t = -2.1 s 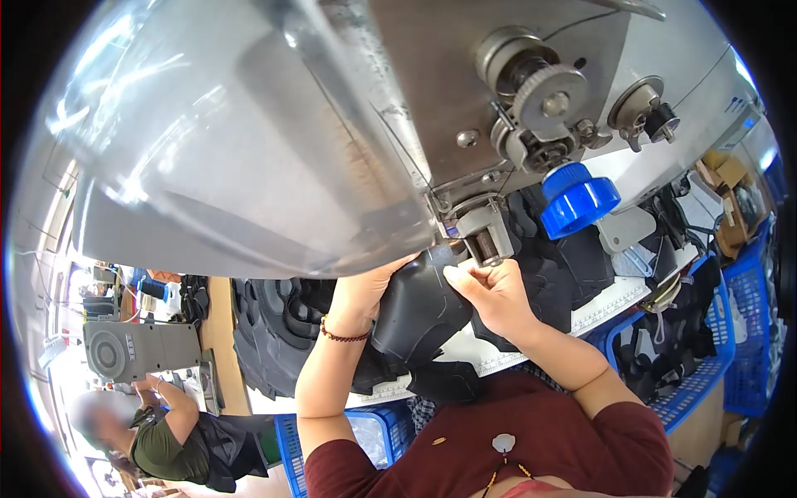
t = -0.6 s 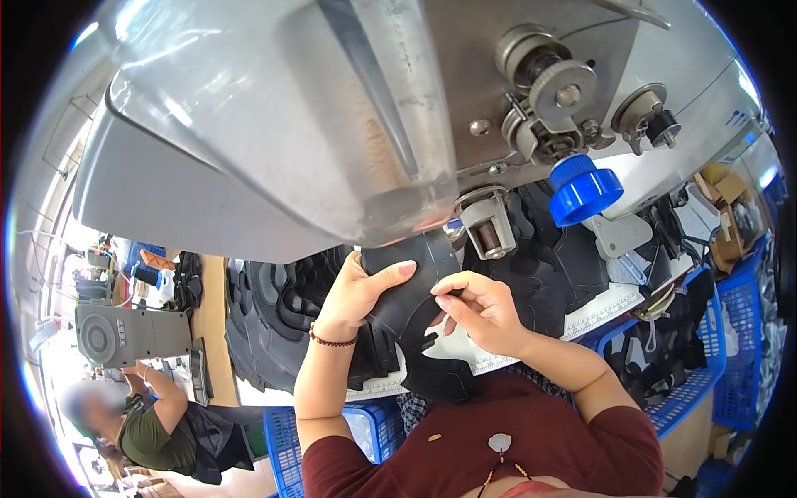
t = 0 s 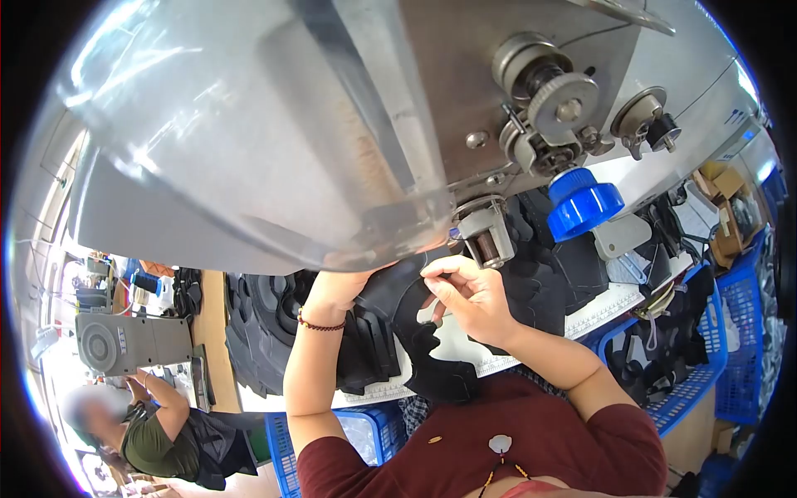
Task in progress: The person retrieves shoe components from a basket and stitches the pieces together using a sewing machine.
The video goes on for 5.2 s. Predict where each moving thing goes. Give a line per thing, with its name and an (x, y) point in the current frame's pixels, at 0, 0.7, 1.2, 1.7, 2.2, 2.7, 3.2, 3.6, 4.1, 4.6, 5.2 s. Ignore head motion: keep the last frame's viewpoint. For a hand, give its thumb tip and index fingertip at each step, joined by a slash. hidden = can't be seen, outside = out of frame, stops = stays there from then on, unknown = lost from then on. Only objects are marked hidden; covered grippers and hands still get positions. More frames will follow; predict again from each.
black shoe upper panel: (412, 314) (422, 307) (433, 292) (440, 283) (446, 274) (440, 267) (436, 264) (432, 259) (428, 254) (432, 248) (466, 270)
left hand: (388, 250)/(387, 234) (377, 237)/(381, 235) (389, 248)/(390, 235) (412, 262)/(411, 258) (419, 260)/(422, 261) (411, 253)/(415, 250) (410, 260)/(419, 269) (406, 252)/(419, 266) (405, 246)/(410, 251) (397, 236)/(405, 245) (385, 224)/(394, 233)
right hand: (433, 286)/(425, 277) (435, 281)/(428, 266) (442, 282)/(437, 266) (455, 264)/(452, 248) (456, 251)/(452, 237) (456, 245)/(450, 235) (457, 259)/(455, 246) (459, 259)/(454, 244) (457, 254)/(452, 238) (447, 245)/(455, 237) (445, 235)/(452, 224)

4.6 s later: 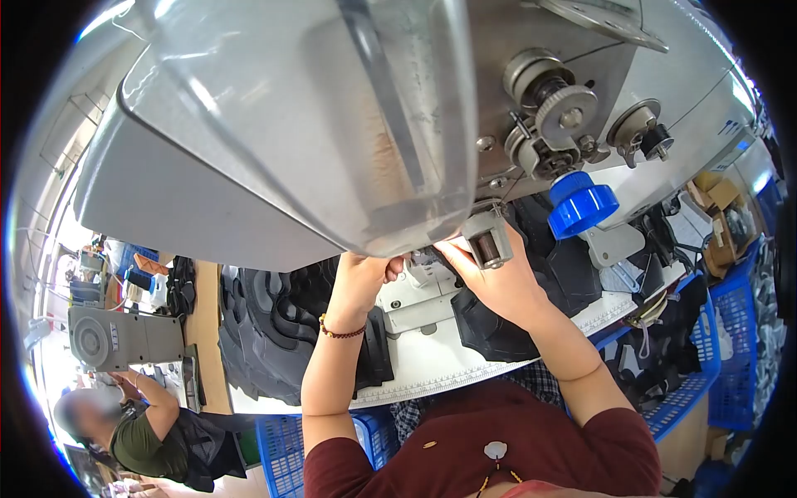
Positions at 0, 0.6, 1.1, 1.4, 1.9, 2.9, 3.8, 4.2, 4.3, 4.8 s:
black shoe upper panel: (430, 253) (461, 273) (490, 293) (436, 303) (429, 300) (425, 294) (409, 288) (401, 286) (397, 282) (394, 276)
left hand: (395, 240)/(403, 249) (383, 227)/(392, 237) (477, 314)/(482, 311) (420, 270)/(432, 274) (411, 255)/(417, 256) (416, 273)/(419, 264) (411, 256)/(405, 233) (407, 257)/(399, 222) (404, 255)/(398, 220) (385, 244)/(379, 208)
right hand: (445, 250)/(453, 242) (444, 240)/(450, 229) (465, 212)/(459, 190) (479, 267)/(449, 254) (463, 275)/(450, 259) (463, 276)/(451, 264) (457, 269)/(455, 259) (454, 272)/(453, 264) (451, 271)/(453, 265) (443, 266)/(434, 242)

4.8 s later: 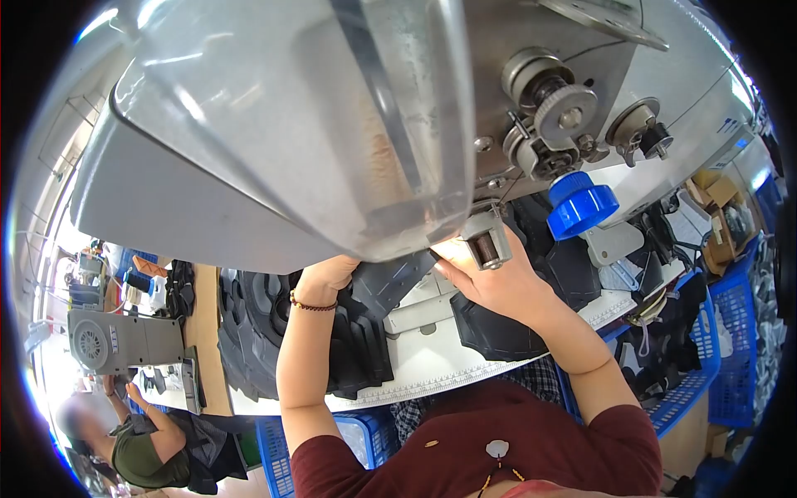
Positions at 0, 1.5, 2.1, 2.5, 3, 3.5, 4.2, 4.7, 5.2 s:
black shoe upper panel: (394, 276) (416, 266) hidden hidden hidden (227, 261) (227, 261) hidden hidden
black shoe upper panel: (498, 327) (498, 327) (498, 327) (498, 327) (498, 327) (498, 327) (498, 327) (507, 295) (510, 303)
left hand: (384, 245)/(377, 208) (396, 249)/(388, 233) (369, 223)/(367, 209) (357, 212)/(357, 201) (255, 160)/(263, 143) (315, 313)/(281, 291) (309, 335)/(289, 309) (418, 330)/(411, 303) (430, 326)/(430, 297)
right hand: (442, 266)/(433, 242) (456, 282)/(451, 268) (435, 260)/(436, 242) (445, 255)/(446, 246) (464, 255)/(461, 240) (467, 272)/(466, 250) (496, 262)/(494, 246) (465, 169)/(481, 157) (486, 180)/(505, 173)

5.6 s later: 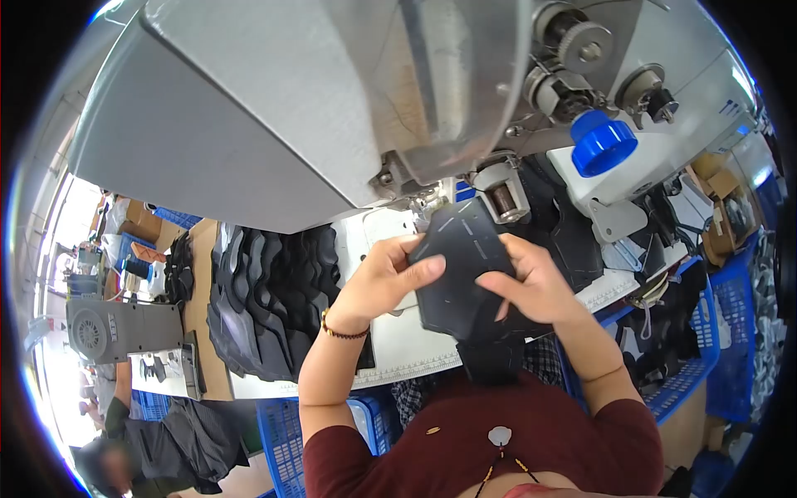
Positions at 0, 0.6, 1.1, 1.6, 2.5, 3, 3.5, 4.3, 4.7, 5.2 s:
black shoe upper panel: (466, 280) (415, 295) (416, 289) (412, 287) (409, 286) (427, 285) (443, 256) (444, 243) stops
left hand: (438, 260)/(447, 249) (416, 222)/(417, 234) (415, 221)/(419, 228) (413, 246)/(419, 232) (389, 215)/(390, 192) (389, 210)/(392, 200) (421, 247)/(421, 243) (420, 231)/(426, 234) (419, 234)/(431, 250) (410, 220)/(420, 235)
right hand: (486, 274)/(479, 240) (436, 286)/(424, 276) (439, 282)/(427, 272) (436, 299)/(426, 292) (423, 255)/(415, 246) (434, 263)/(425, 250) (462, 238)/(456, 229) (461, 220)/(457, 207) (464, 218)/(458, 206) (454, 221)/(457, 214)

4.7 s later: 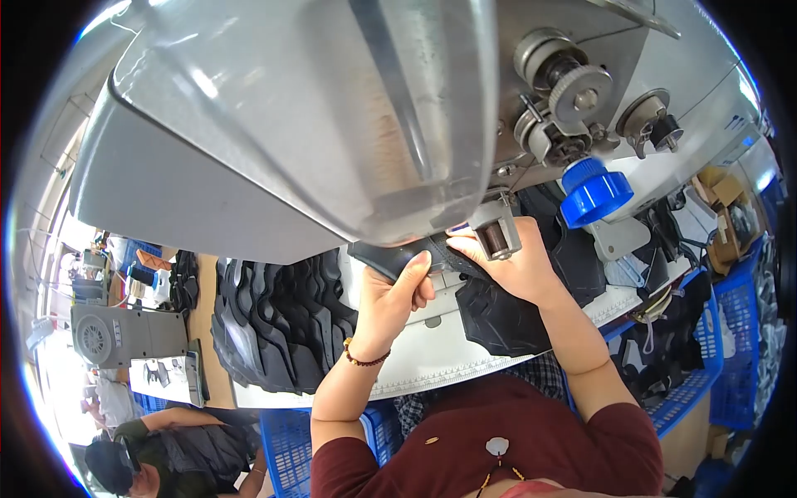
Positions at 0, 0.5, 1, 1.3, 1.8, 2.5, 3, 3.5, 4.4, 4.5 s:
black shoe upper panel: (443, 255) (446, 259) (453, 259) (454, 259) (454, 252) (494, 297) (440, 303) (435, 301) (427, 297) (427, 296)
left hand: (418, 257)/(430, 273) (409, 243)/(420, 257) (404, 236)/(411, 255) (396, 236)/(407, 248) (389, 229)/(398, 234) (458, 295)/(459, 298) (424, 257)/(433, 261) (418, 254)/(425, 242) (417, 248)/(418, 229) (418, 247)/(418, 229)
right hand: (463, 243)/(457, 230) (453, 244)/(456, 237) (459, 246)/(463, 236) (461, 241)/(464, 224) (461, 231)/(454, 213) (468, 230)/(463, 211) (469, 263)/(461, 250) (466, 267)/(461, 255) (467, 263)/(444, 242) (468, 265)/(442, 242)

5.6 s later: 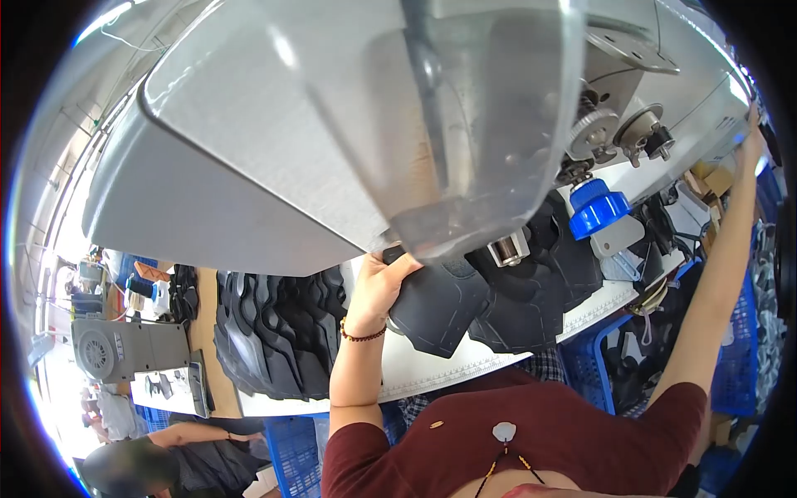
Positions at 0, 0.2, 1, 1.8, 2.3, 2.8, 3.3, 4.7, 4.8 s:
black shoe upper panel: (438, 299) (441, 295) (436, 299) (435, 296) (426, 293) (416, 290) (402, 285) (429, 279) (431, 274)
left hand: (420, 256)/(424, 253) (422, 256)/(423, 239) (429, 275)/(433, 269) (426, 271)/(418, 247) (418, 260)/(410, 235) (409, 255)/(407, 230) (383, 240)/(381, 216) (411, 260)/(406, 246) (411, 255)/(405, 242)

